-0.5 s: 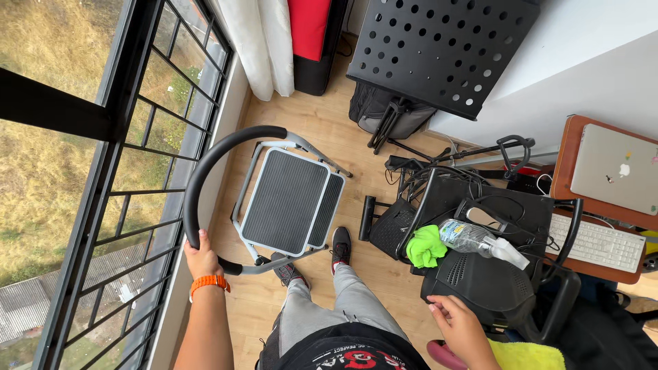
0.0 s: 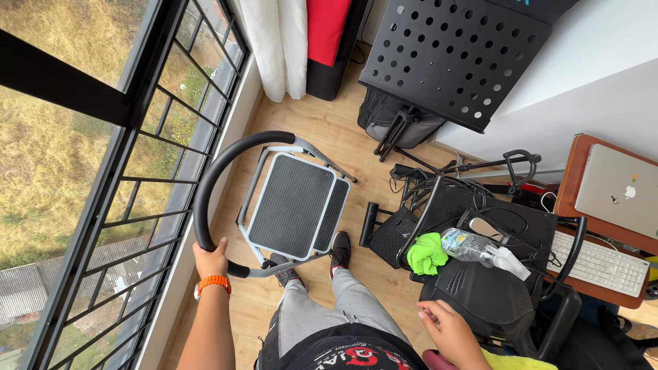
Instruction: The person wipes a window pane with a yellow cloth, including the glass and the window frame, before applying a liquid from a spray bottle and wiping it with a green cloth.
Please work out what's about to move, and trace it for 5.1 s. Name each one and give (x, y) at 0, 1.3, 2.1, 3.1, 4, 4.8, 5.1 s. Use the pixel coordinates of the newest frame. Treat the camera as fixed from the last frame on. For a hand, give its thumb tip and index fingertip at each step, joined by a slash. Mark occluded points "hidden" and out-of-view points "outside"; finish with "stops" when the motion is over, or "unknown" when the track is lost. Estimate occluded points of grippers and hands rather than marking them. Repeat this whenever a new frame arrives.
grey step stool with black handle: (291, 206) (293, 161) (304, 169) stops
green cloth: (427, 253) (427, 253) (427, 253) (417, 246) (242, 310) (205, 55) outside
clear spray bottle: (479, 251) (479, 251) (479, 251) (479, 251) (418, 308) (434, 105) outside
left hand: (228, 237)/(216, 241) (243, 146)/(234, 134) (281, 119)/(282, 104) (409, 257)/(409, 234) (242, 300)/(244, 290) (221, 74)/(187, 59) outside
right hand: (418, 309)/(412, 303) (327, 108)/(342, 106) (371, 158)/(380, 162) (453, 273)/(496, 263) (408, 291)/(429, 264) (427, 95)/(412, 88) outside

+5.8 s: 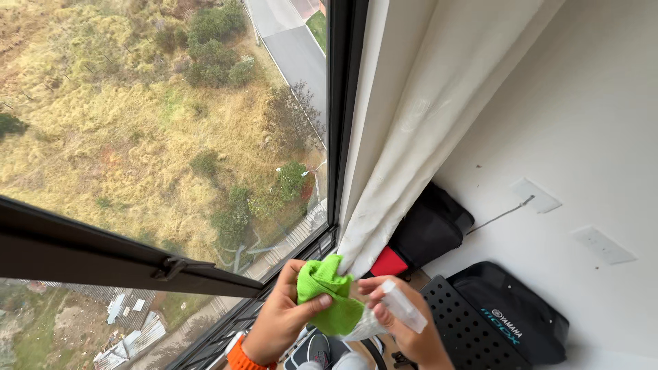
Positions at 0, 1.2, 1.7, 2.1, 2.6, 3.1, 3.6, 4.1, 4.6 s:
green cloth: (329, 295) (296, 347) (283, 312) (281, 275) (353, 237) (408, 234) (414, 195) (424, 156) outside
clear spray bottle: (380, 314) (369, 329) (335, 336) (311, 304) (141, 344) (67, 251) (192, 24) (87, 163) (13, 284)
left hand: (329, 294)/(317, 271) (306, 320)/(294, 304) (289, 281)/(272, 245) (328, 322)/(294, 279) (189, 314)/(173, 282) (108, 159)/(40, 123) outside (39, 46)/outside (5, 203)/outside
right hand: (371, 302)/(367, 298) (349, 320)/(352, 316) (322, 322)/(299, 301) (289, 315)/(286, 268) (349, 233)/(346, 228) (405, 219)/(412, 202) (433, 167)/(428, 156) (440, 132)/(434, 124) outside

